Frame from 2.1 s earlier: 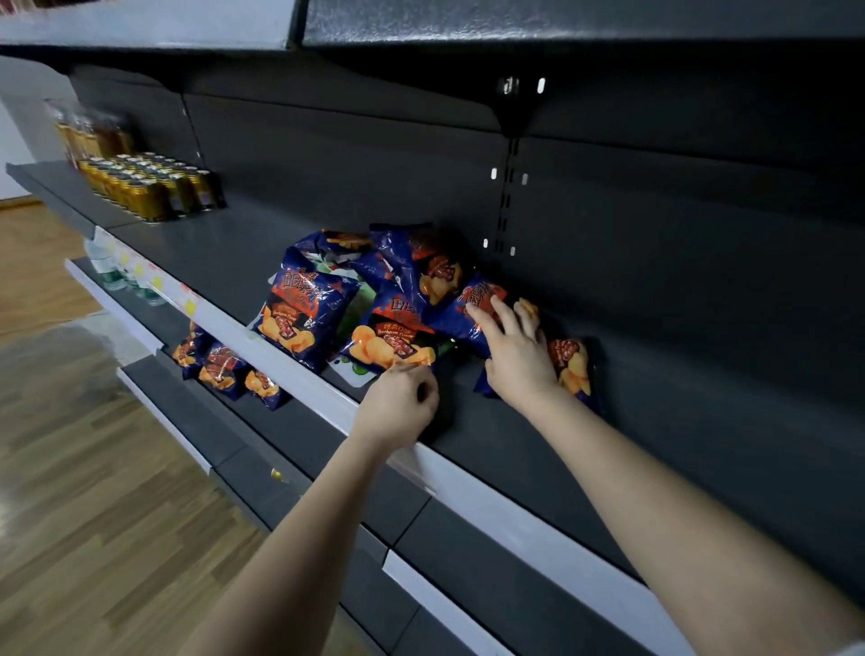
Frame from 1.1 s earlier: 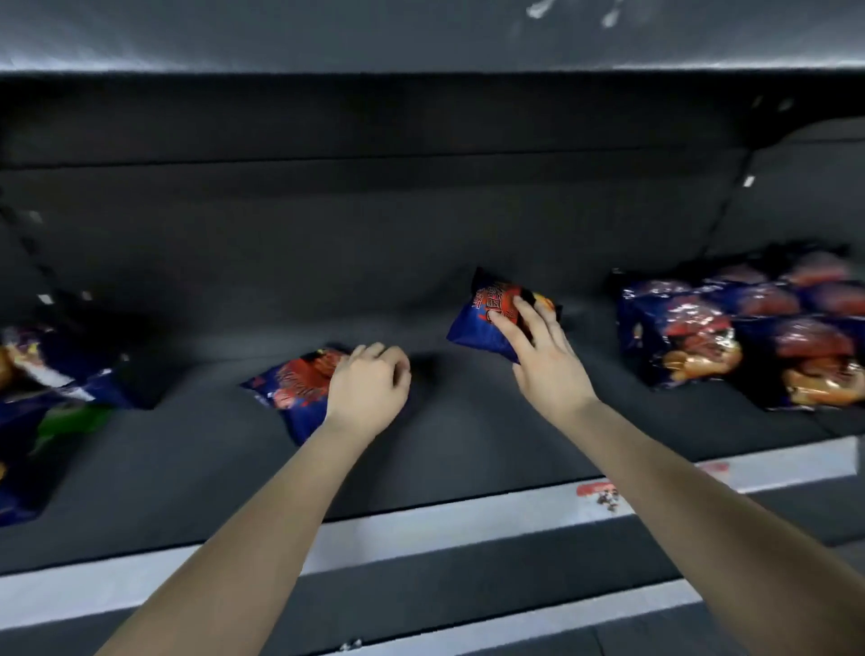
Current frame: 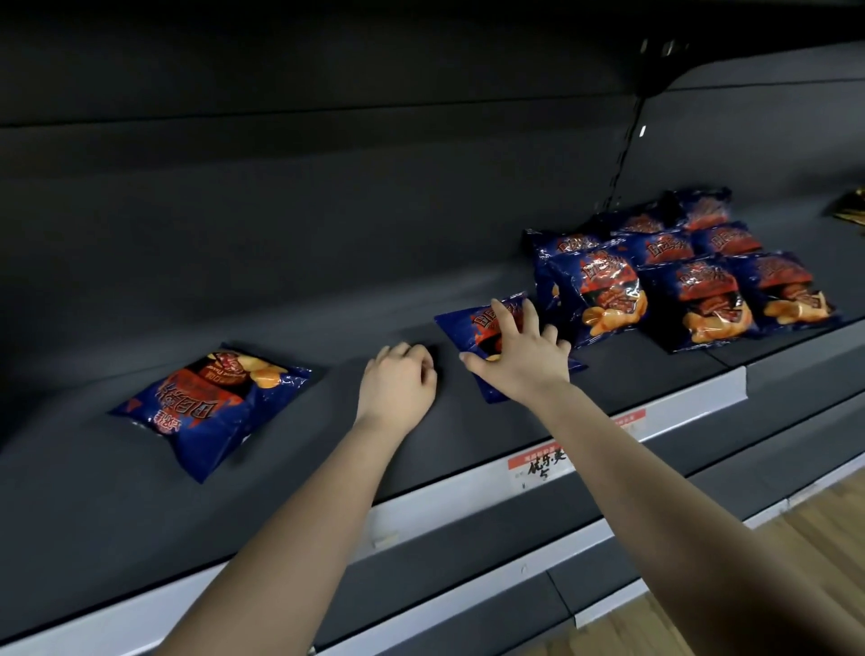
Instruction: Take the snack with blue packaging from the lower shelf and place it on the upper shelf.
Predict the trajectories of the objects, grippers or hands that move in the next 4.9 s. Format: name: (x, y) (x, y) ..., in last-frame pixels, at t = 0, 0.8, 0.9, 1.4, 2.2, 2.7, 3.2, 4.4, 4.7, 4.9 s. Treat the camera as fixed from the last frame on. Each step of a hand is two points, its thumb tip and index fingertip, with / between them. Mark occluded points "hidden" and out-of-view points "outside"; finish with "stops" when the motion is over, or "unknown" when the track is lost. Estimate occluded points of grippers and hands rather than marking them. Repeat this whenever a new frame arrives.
blue snack bag: (503, 345) (640, 322) (637, 319) (630, 316) (640, 327) stops
blue snack bag: (210, 403) (210, 403) (210, 403) (210, 403) (210, 403) (210, 403) (216, 402) (247, 397) (346, 353) (406, 343)
left hand: (422, 363)/(426, 361) (572, 355)/(569, 349) (569, 356)/(566, 350) (566, 357)/(565, 351) (478, 358)/(482, 351) (200, 417)/(209, 398) (129, 481)/(123, 457) (132, 482)/(141, 469) (246, 412)/(254, 405) (339, 382)/(344, 375)
right hand: (463, 352)/(497, 298) (611, 331)/(650, 278) (609, 327)/(645, 276) (593, 330)/(630, 276) (490, 310)/(499, 262) (233, 367)/(221, 325) (168, 411)/(166, 367) (198, 409)/(218, 351) (310, 361)/(332, 313) (374, 344)/(395, 301)

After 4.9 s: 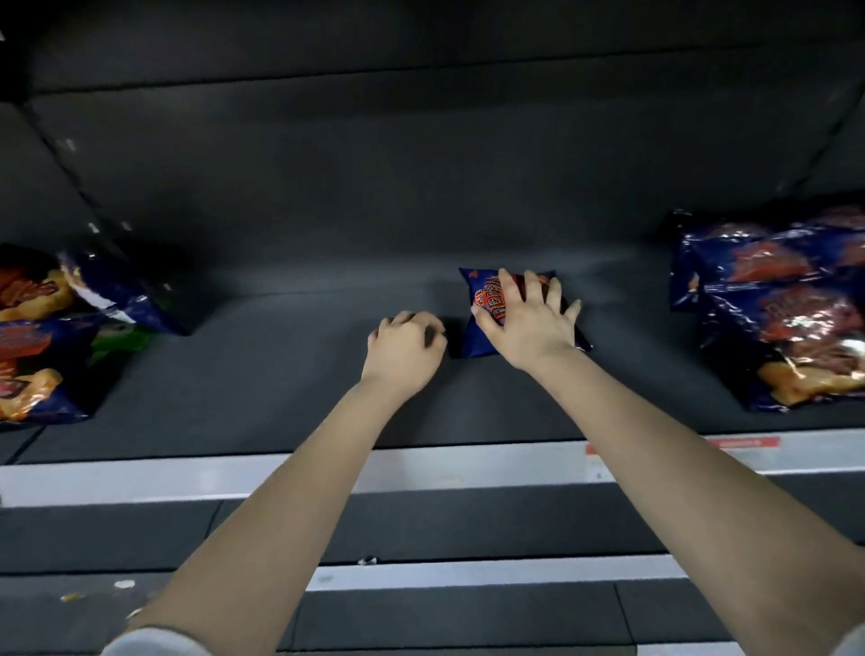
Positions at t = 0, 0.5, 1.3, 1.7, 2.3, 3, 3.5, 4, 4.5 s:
blue snack bag: (507, 311) (596, 311) (601, 312) (614, 286) (616, 257) stops
left hand: (435, 333)/(441, 328) (563, 344)/(539, 321) (540, 285)/(559, 262) (540, 324)/(533, 304) (541, 325)/(532, 303) (540, 324)/(531, 303) (442, 327)/(438, 307) (212, 367)/(205, 350) (161, 382)/(152, 368)
right hand: (475, 304)/(504, 267) (576, 306)/(600, 278) (574, 336)/(614, 260) (584, 307)/(623, 246) (568, 276)/(625, 227) (567, 275)/(626, 226) (477, 277)/(493, 246) (248, 332)/(258, 300) (126, 328)/(142, 257)

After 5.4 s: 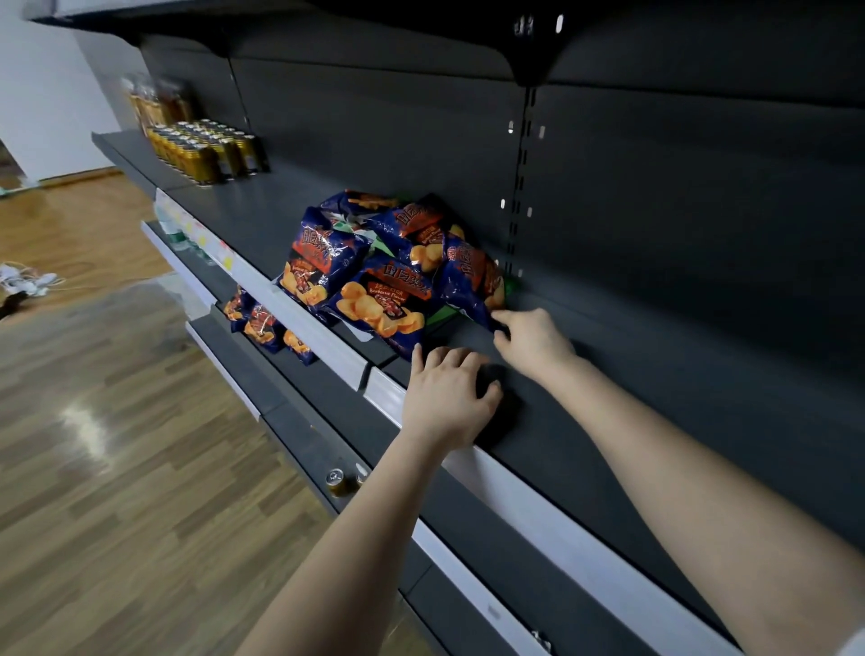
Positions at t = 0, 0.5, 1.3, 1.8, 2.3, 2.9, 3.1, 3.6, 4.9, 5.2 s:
blue snack bag: (470, 281) (484, 286) (537, 322) (696, 388) outside outside outside outside outside outside
left hand: (498, 374)/(491, 358) (497, 377)/(492, 362) (496, 383)/(493, 367) (647, 401)/(646, 391) outside outside outside outside stops
right hand: (497, 327)/(492, 308) (462, 314)/(478, 262) (526, 357)/(550, 299) (694, 422)/(756, 349) outside outside outside outside outside outside

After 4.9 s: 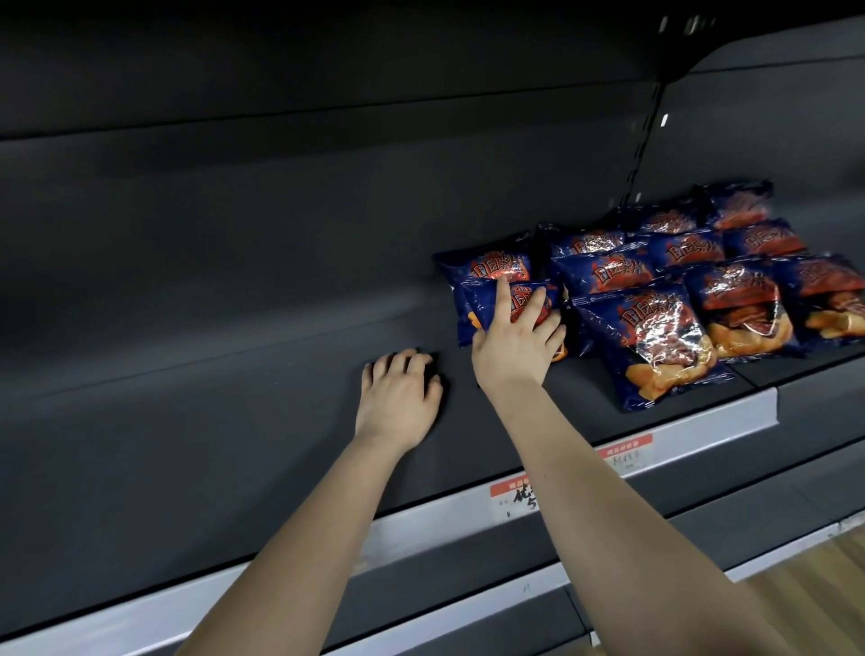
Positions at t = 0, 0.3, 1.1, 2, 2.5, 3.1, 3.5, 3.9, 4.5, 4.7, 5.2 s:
blue snack bag: (514, 318) (509, 316) (489, 329) stops
blue snack bag: outside outside outside outside outside outside (177, 384) (345, 368) (343, 376) (343, 376) (401, 334)
left hand: (433, 372)/(428, 353) (434, 372)/(428, 351) (164, 441)/(157, 422) outside outside outside (76, 458)/(105, 445) (230, 402)/(250, 397) (275, 409)/(285, 405) (278, 407)/(289, 405) (345, 378)/(352, 370)
right hand: (480, 327)/(508, 276) (455, 322)/(498, 270) (214, 376)/(225, 334) outside outside (5, 429)/outside (226, 358)/(157, 331) (368, 329)/(333, 324) (317, 388)/(336, 328) (318, 394)/(334, 326) (397, 353)/(408, 282)

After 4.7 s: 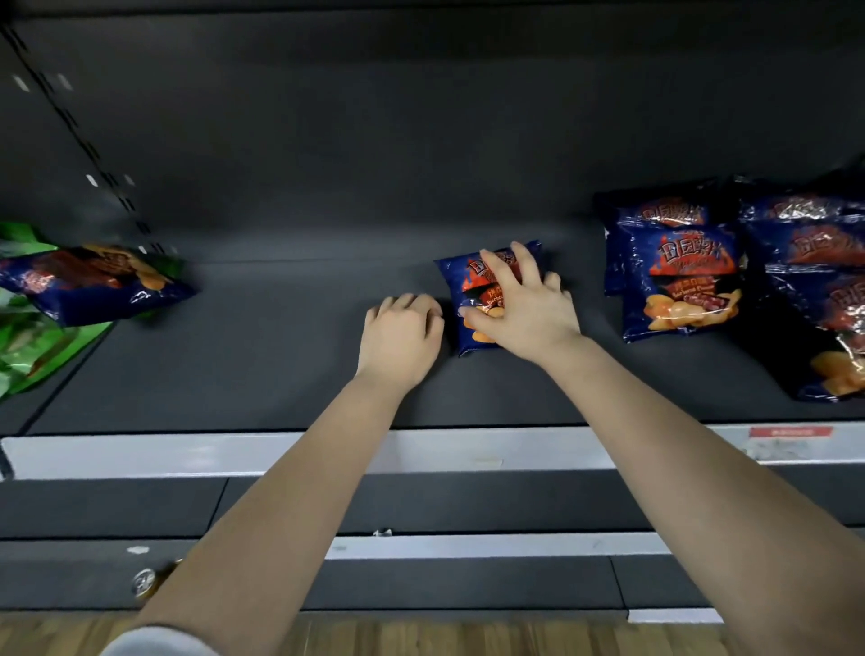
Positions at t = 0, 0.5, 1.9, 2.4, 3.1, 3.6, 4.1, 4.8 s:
blue snack bag: (493, 295) (575, 261) (722, 339) (735, 343) (735, 343) (735, 343) hidden hidden
left hand: (428, 311)/(433, 313) (494, 297)/(497, 293) (606, 330)/(599, 317) (604, 317)/(599, 305) (424, 309)/(418, 296) (264, 341)/(263, 332) (197, 379)/(200, 363) (134, 347)/(133, 333)
right hand: (463, 308)/(487, 247) (557, 282)/(588, 210) (657, 323)/(709, 261) (663, 282)/(699, 241) (442, 270)/(452, 238) (284, 300)/(292, 276) (226, 355)/(213, 312) (157, 333)/(145, 282)

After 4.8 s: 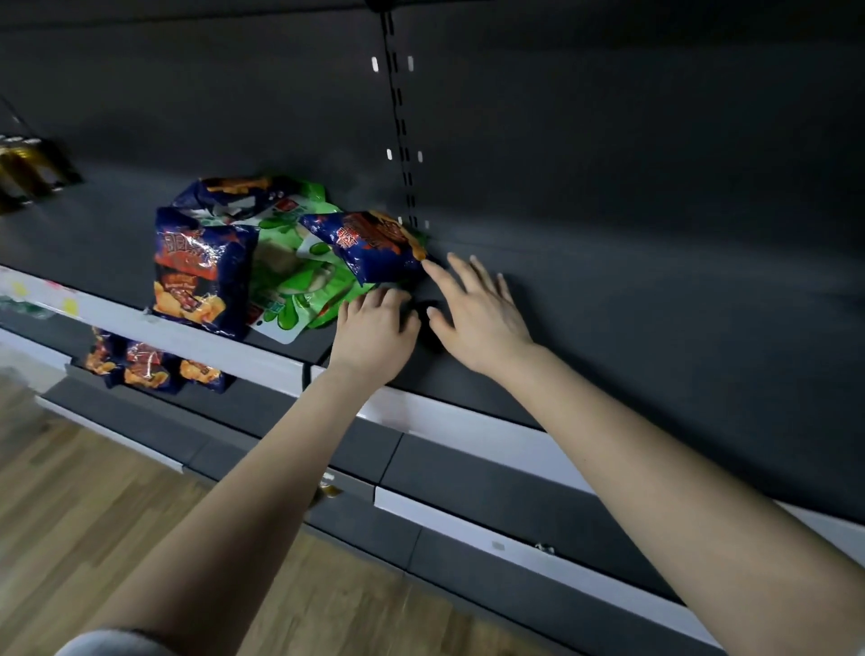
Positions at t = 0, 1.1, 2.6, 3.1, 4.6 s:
blue snack bag: (368, 243) (351, 250) (441, 282) (458, 292) (511, 288)
left hand: (407, 312)/(401, 297) (354, 304)/(356, 325) (371, 314)/(368, 302) (368, 319)/(368, 307) (486, 270)/(461, 256)
right hand: (432, 304)/(429, 255) (330, 250)/(345, 213) (408, 287)/(419, 240) (424, 295)/(438, 248) (509, 272)/(529, 233)

